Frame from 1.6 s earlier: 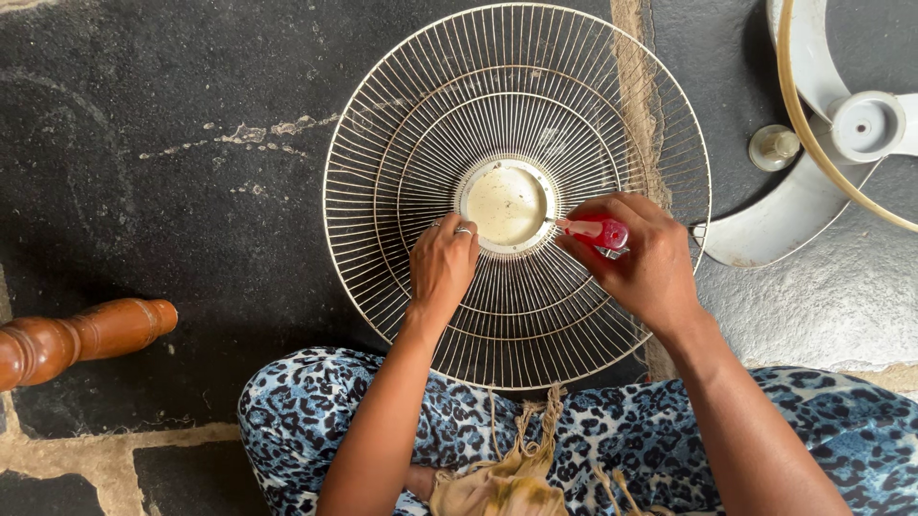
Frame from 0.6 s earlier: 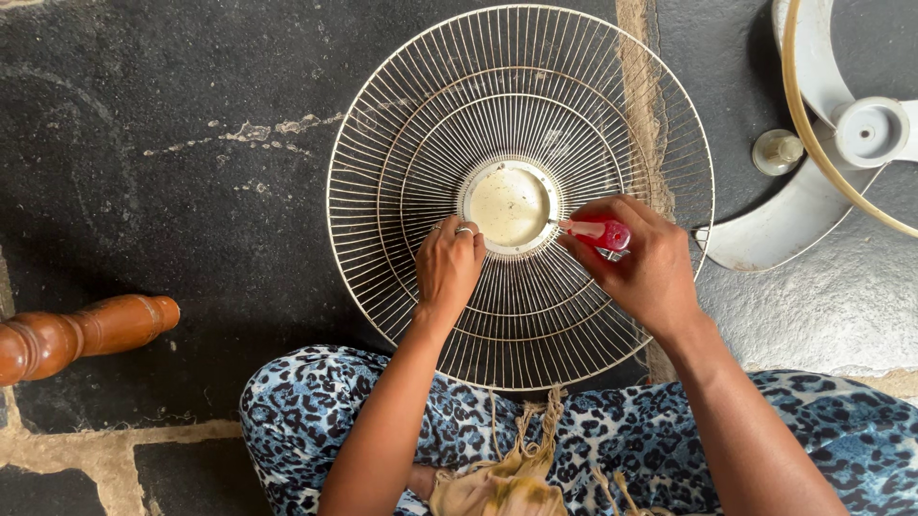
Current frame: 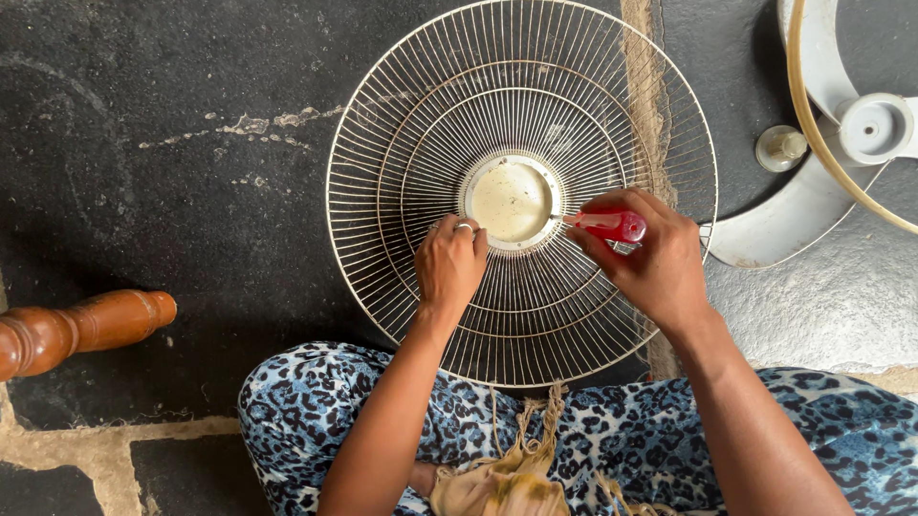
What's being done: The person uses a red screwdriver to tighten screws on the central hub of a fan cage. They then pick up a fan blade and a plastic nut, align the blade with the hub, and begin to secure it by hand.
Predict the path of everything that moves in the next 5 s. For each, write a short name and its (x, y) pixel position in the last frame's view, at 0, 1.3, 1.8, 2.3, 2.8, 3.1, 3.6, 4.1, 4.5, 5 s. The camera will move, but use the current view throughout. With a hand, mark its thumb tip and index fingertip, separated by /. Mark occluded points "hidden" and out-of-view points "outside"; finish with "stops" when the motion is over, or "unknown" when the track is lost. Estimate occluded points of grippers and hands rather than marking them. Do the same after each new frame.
red-handled screwdriver: (602, 224) (613, 230) (598, 227) (599, 228) (589, 240) (557, 228) (526, 199) hidden hidden hidden
left hand: (479, 234)/(470, 229) (462, 225)/(459, 207) (470, 230)/(467, 221) (477, 235)/(474, 226) (580, 261)/(574, 228) (559, 227)/(564, 194) (517, 194)/(529, 158) (533, 184)/(556, 164) (613, 201)/(660, 140) (697, 217)/(658, 138)
right hand: (573, 237)/(589, 212) (574, 243)/(597, 214) (590, 246)/(615, 213) (588, 205)/(628, 203) (546, 252)/(608, 208) (602, 255)/(642, 193) (636, 262)/(674, 228) (649, 257)/(675, 235) (608, 259)/(609, 214) (587, 239)/(586, 210)

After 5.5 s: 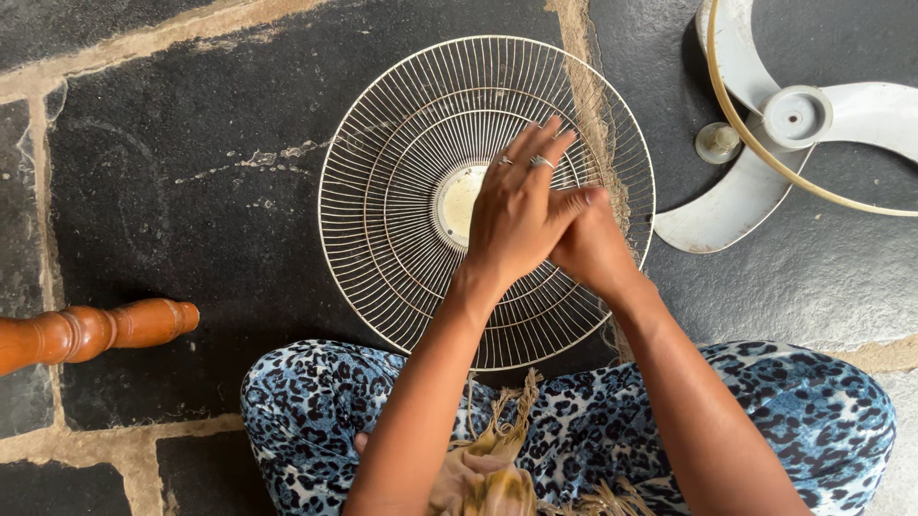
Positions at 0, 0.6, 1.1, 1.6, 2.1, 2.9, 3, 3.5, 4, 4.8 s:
red-handled screwdriver: hidden (520, 207) (525, 220) (530, 226) (533, 217) (541, 219) (542, 219) (541, 222) (535, 226) (477, 207)
left hand: (593, 198)/(566, 136) (527, 210)/(540, 184) (534, 231)/(538, 212) (554, 235)/(558, 213) (543, 220)/(559, 202) (554, 227)/(570, 205) (544, 222)/(568, 193) (533, 227)/(567, 195) (550, 229)/(539, 206) (504, 215)/(493, 217)
right hand: (537, 231)/(535, 221) (523, 219)/(524, 181) (529, 228)/(525, 203) (537, 226)/(538, 196) (529, 228)/(530, 197) (545, 230)/(541, 204) (532, 235)/(529, 213) (535, 231)/(529, 215) (543, 232)/(542, 207) (560, 259)/(521, 221)

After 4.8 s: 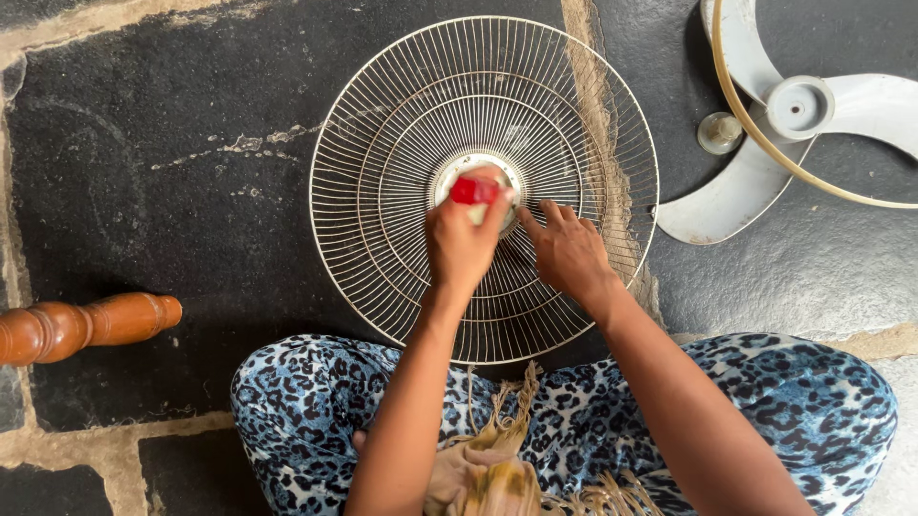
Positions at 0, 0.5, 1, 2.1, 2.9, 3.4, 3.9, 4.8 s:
red-handled screwdriver: (475, 192) (403, 216) (409, 217) (424, 212) (417, 213) (421, 215) (423, 210) (417, 208)
left hand: (503, 200)/(492, 202) (434, 222)/(419, 205) (440, 222)/(426, 209) (451, 213)/(433, 214) (447, 208)/(425, 209) (449, 210)/(429, 211) (450, 217)/(441, 202) (412, 202)/(393, 180)
right hand: (559, 246)/(519, 205) (543, 256)/(526, 210) (538, 263)/(528, 212) (537, 263)/(528, 216) stops

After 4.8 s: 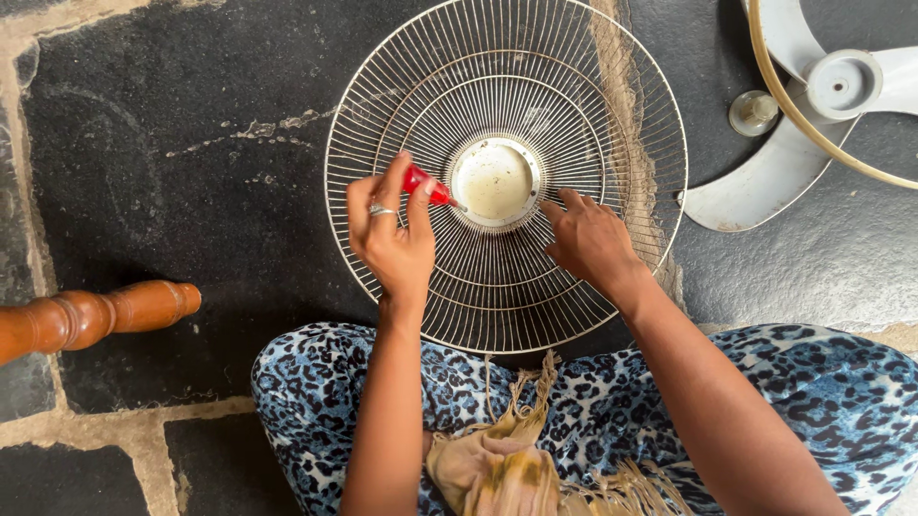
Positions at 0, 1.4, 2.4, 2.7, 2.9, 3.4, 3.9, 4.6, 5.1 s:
red-handled screwdriver: (432, 189) (430, 209) (435, 206) (418, 199) (426, 206) (434, 211) (440, 215) (444, 222) (446, 224)
left hand: (426, 183)/(407, 160) (418, 174)/(421, 155) (415, 166)/(395, 175) (425, 195)/(386, 177) (420, 213)/(416, 167) (450, 192)/(484, 153) (423, 181)/(404, 214) (426, 212)/(416, 193) (419, 204)/(424, 202)

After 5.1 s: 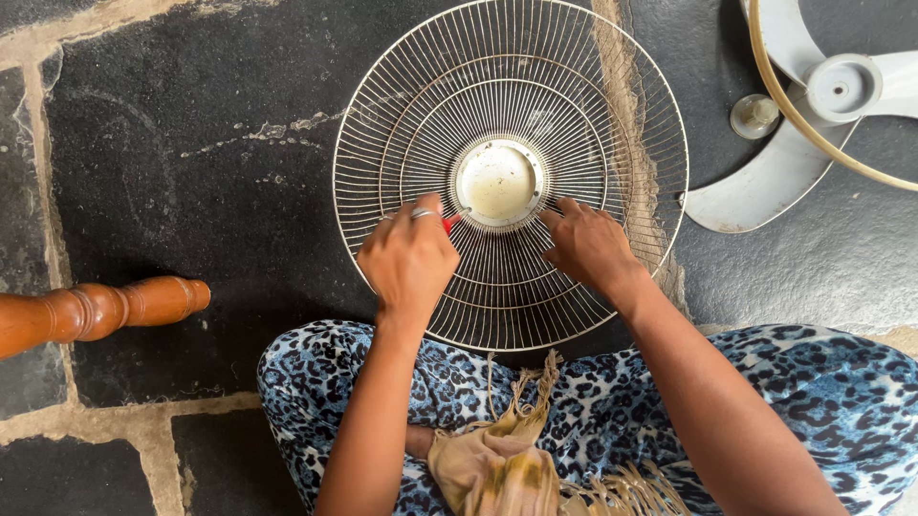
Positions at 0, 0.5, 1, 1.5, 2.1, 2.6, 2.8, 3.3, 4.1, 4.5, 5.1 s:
red-handled screwdriver: (449, 224) (419, 210) (433, 202) (448, 193) (428, 191) (492, 214) (474, 212) (429, 208) (460, 188) (498, 203) (531, 196)
round white wire fan cage: (501, 181) (498, 182) (494, 186) (496, 183) (494, 184) (477, 170) (477, 170) (495, 179) stops
left hand: (422, 204)/(428, 202) (406, 163)/(383, 135) (498, 154)/(528, 128) (469, 177)/(489, 144) (439, 149)/(445, 146) (537, 202)/(561, 166) (529, 216)/(515, 143) (460, 203)/(428, 193) (473, 198)/(463, 164) (506, 214)/(488, 158) (388, 252)/(373, 244)
right hand: (549, 254)/(544, 216) (548, 253)/(542, 214) (543, 257)/(538, 217) (543, 257)/(540, 216) (542, 258)/(539, 217) (504, 232)/(504, 200) (489, 245)/(497, 209) (509, 220)/(510, 197) (514, 220)/(513, 200) (495, 232)/(502, 181) (527, 207)/(542, 182)

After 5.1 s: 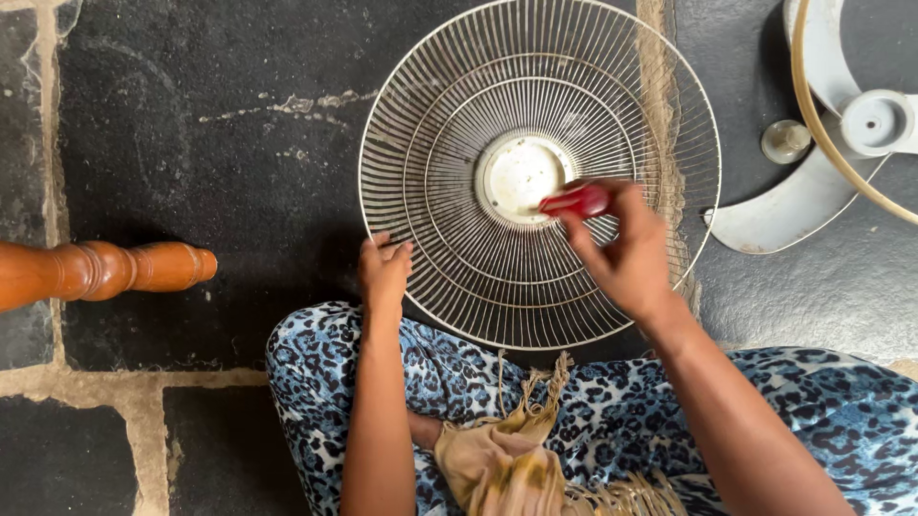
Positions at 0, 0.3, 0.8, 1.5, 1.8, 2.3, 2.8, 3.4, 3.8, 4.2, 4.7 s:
red-handled screwdriver: (574, 202) (626, 170) (633, 215) (634, 262) hidden hidden hidden (679, 249) (661, 303) (650, 305) (663, 305)
round white wire fan cage: (526, 178) (525, 165) (516, 178) (603, 204) (663, 198) (661, 213) (675, 216) (567, 229) (558, 235) (570, 235) (582, 239)
left hand: (406, 242)/(390, 232) (383, 253)/(371, 217) (445, 335)/(391, 244) (504, 250)/(576, 176) (575, 271)/(624, 152) (614, 339)/(622, 175) (638, 488)/(664, 244) (447, 375)/(525, 254) (454, 386)/(526, 267) (457, 394)/(526, 268) (468, 407)/(526, 275)
right hand: (567, 214)/(587, 189) (650, 175)/(669, 153) (649, 262)/(666, 241) (640, 276)/(628, 249) (666, 270)/(658, 256) (662, 272)/(657, 260) (656, 274)/(654, 267) (640, 255)/(648, 251) (585, 290)/(584, 274) (577, 292)/(577, 276) (591, 297)/(591, 278)

